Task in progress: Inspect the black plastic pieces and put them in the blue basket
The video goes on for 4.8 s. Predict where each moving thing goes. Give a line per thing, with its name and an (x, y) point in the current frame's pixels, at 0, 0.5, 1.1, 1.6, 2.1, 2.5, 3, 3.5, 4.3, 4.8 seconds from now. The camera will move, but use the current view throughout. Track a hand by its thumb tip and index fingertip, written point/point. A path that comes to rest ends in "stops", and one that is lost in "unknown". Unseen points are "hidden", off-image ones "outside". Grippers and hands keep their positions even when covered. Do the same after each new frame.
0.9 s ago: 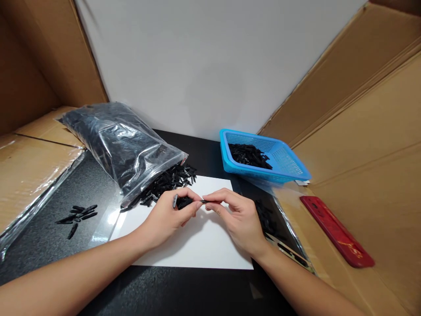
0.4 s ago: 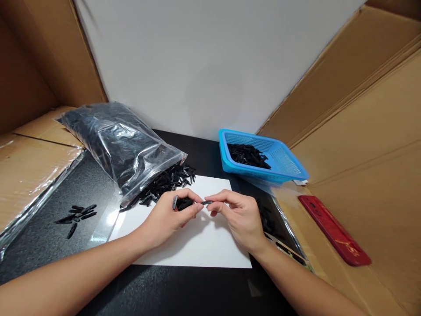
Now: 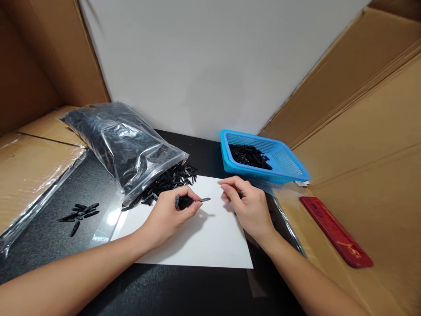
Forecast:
bunch of black plastic pieces: (185, 202) (187, 205) (185, 213) (187, 206) (184, 199) (183, 201) (185, 201) (183, 200) (190, 209) (188, 209)
small black plastic piece: hidden hidden hidden (198, 205) (205, 197) (203, 198) (206, 199) (205, 199) hidden hidden
left hand: (201, 201)/(200, 207) (202, 204)/(203, 211) (197, 220)/(207, 221) (202, 211)/(204, 216) (206, 194)/(204, 205) (204, 197)/(200, 209) (205, 199)/(204, 208) (205, 199)/(203, 202) (208, 217)/(208, 217) (207, 194)/(205, 211)
right hand: (224, 184)/(218, 180) (202, 201)/(206, 204) (191, 211)/(180, 204) (201, 206)/(194, 204) (211, 198)/(204, 194) (211, 199)/(204, 202) (215, 195)/(212, 200) (209, 196)/(211, 206) (201, 209)/(195, 209) (212, 202)/(209, 201)

